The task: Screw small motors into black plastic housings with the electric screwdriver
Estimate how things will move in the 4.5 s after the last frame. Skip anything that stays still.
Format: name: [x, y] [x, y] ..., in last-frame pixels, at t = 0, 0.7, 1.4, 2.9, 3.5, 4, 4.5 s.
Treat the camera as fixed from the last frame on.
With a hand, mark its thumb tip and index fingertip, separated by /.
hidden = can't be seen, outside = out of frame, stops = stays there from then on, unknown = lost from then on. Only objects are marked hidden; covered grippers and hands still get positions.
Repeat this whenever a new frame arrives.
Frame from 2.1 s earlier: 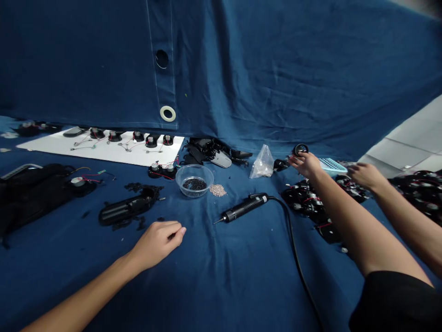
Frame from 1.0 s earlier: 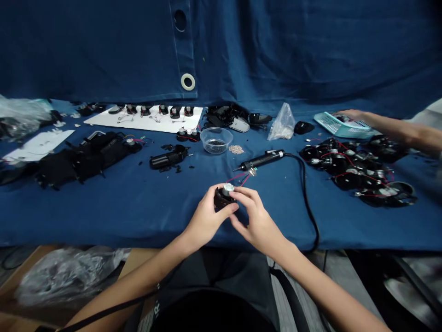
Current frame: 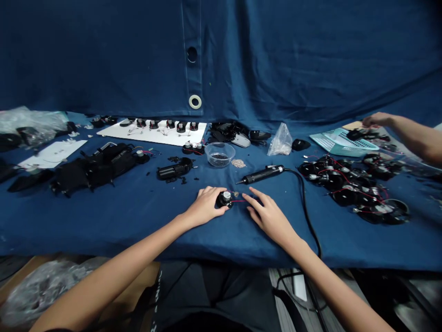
small round motor with silver cap and red wires: [224, 198] [226, 199] [225, 199] [225, 196] [223, 188] stops
oblong black plastic housing: hidden hidden [238, 138] [208, 175] [204, 179] [206, 187] [211, 189]
left hand: [228, 208]/[228, 191] [226, 209]/[227, 190] [211, 205]/[221, 185] [214, 179]/[213, 168] [210, 187]/[211, 172] [211, 194]/[212, 187] [214, 196]/[215, 189]
right hand: [251, 207]/[244, 194] [255, 206]/[248, 203] [235, 141]/[240, 134] [221, 202]/[220, 192] [224, 188]/[222, 185] stops

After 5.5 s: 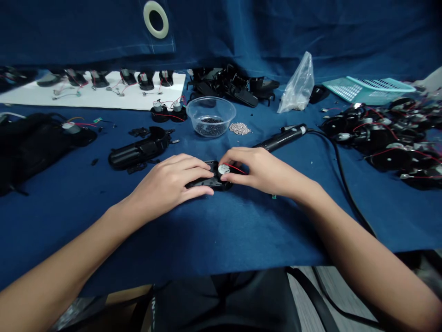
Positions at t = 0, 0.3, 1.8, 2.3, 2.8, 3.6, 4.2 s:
small round motor with silver cap and red wires: [223, 172] [223, 172] hidden [210, 216] [224, 188] [225, 181] [224, 182]
oblong black plastic housing: [207, 178] [207, 179] [237, 219] [241, 237] [248, 188] [250, 180] [248, 182]
black corded electric screwdriver: [280, 139] [280, 139] hidden [314, 128] [360, 77] [322, 105] [312, 109]
left hand: [212, 192]/[214, 177] [213, 192]/[214, 177] [222, 194]/[210, 164] [218, 248]/[228, 199] [244, 211]/[225, 178] [236, 199]/[234, 172] [230, 202]/[234, 163]

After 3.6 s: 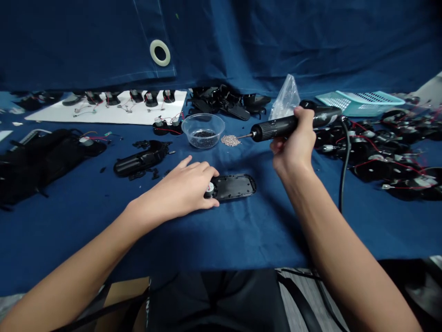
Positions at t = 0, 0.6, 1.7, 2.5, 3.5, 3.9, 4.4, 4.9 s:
black corded electric screwdriver: [294, 124] [286, 127] [282, 127] [279, 129] [259, 136] [259, 137] [254, 140] [253, 141]
tiny black screw: hidden hidden hidden [206, 116] [221, 145] [220, 143] [218, 144] [219, 147]
left hand: [218, 204]/[218, 181] [214, 207]/[220, 172] [202, 144]/[200, 144] [205, 115]/[206, 121] [218, 145]/[219, 144] [214, 148]/[218, 145] [213, 146]/[216, 146] [215, 148]/[217, 148]
right hand: [298, 109]/[293, 123] [291, 112]/[287, 127] [290, 111]/[283, 126] [286, 113]/[279, 129] [263, 122]/[259, 137] [263, 121]/[258, 137] [257, 126]/[253, 140] [255, 128]/[253, 141]

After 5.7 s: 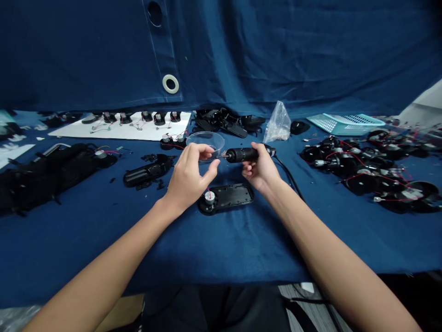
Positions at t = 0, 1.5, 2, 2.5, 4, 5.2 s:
small round motor with silver cap and red wires: [209, 198] [220, 191] stops
oblong black plastic housing: [227, 198] [237, 191] stops
black corded electric screwdriver: [250, 154] [270, 99] [265, 111] [256, 117] [241, 122] [243, 122]
left hand: [216, 161]/[213, 154] [228, 206]/[228, 182] stops
right hand: [252, 143]/[250, 154] [241, 104]/[250, 108] [232, 125]/[243, 130] [223, 130]/[235, 134] [215, 139]/[225, 144] [217, 139]/[222, 144]

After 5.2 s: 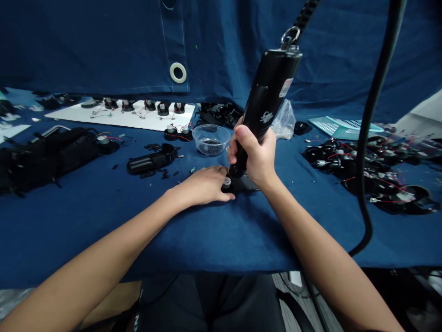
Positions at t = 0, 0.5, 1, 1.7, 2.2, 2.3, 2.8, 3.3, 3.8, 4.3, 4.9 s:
black corded electric screwdriver: [264, 111] [263, 112] [264, 112] [263, 112] [263, 113] [263, 113] [262, 115] [261, 116] [261, 117] [261, 118] [348, 44]
right hand: [237, 126]/[237, 134] [235, 126]/[238, 135] [236, 126]/[238, 135] [235, 126]/[237, 134] [236, 124]/[238, 135] [236, 125]/[238, 134] [236, 125]/[239, 137] [237, 126]/[237, 137] [236, 129]/[237, 138] [237, 127]/[236, 136] [325, 54]/[295, 83]

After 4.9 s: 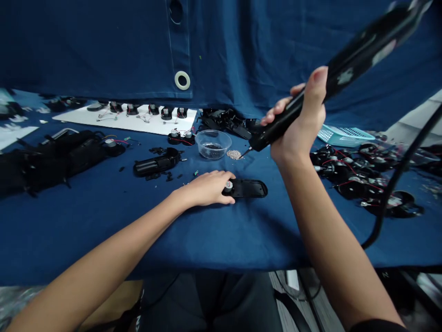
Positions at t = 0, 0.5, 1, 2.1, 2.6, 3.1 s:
small round motor with silver cap and red wires: [229, 186] [236, 170] [222, 156] [212, 150] [240, 161] [239, 162]
oblong black plastic housing: [244, 189] [251, 180] [245, 152] [238, 155] [247, 176] [247, 179]
black corded electric screwdriver: [328, 81] [271, 161] [268, 159] stops
left hand: [233, 202]/[236, 181] [236, 187]/[242, 162] [222, 140]/[226, 151] [225, 154]/[217, 137] [234, 173]/[243, 144] [235, 175]/[243, 146]
right hand: [314, 80]/[290, 100] [263, 161]/[269, 172] [253, 156]/[250, 157] [243, 167]/[241, 160] [243, 163]/[240, 149] [244, 165]/[243, 151]

